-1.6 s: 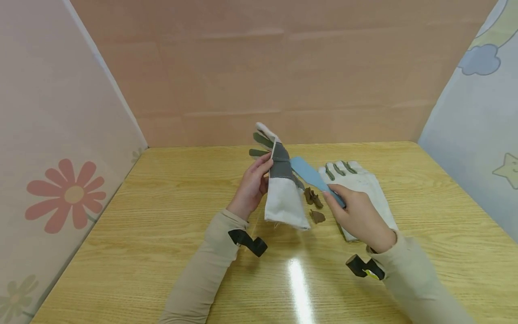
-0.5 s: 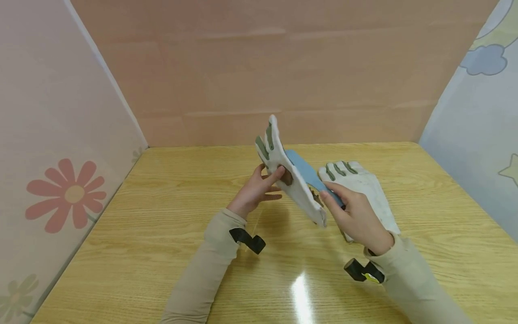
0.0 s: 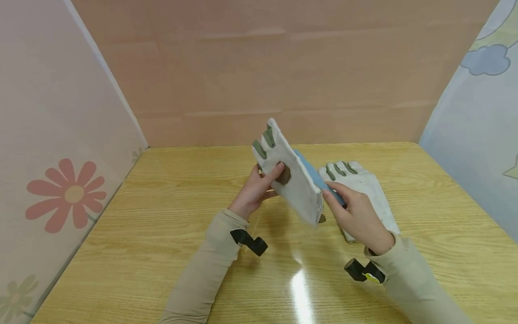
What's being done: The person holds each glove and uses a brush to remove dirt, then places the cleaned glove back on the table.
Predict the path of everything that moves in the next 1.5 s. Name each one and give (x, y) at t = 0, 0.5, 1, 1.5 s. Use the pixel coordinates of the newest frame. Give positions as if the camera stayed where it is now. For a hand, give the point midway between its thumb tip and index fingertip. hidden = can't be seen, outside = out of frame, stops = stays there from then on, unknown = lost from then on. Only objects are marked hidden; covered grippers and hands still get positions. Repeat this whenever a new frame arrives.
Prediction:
white and grey work glove: (290, 176) (303, 176) (287, 180) hidden
blue brush: (316, 177) (347, 193) (341, 166) hidden
left hand: (279, 162) (271, 161) (268, 158) unknown
right hand: (328, 189) (339, 189) (353, 178) unknown

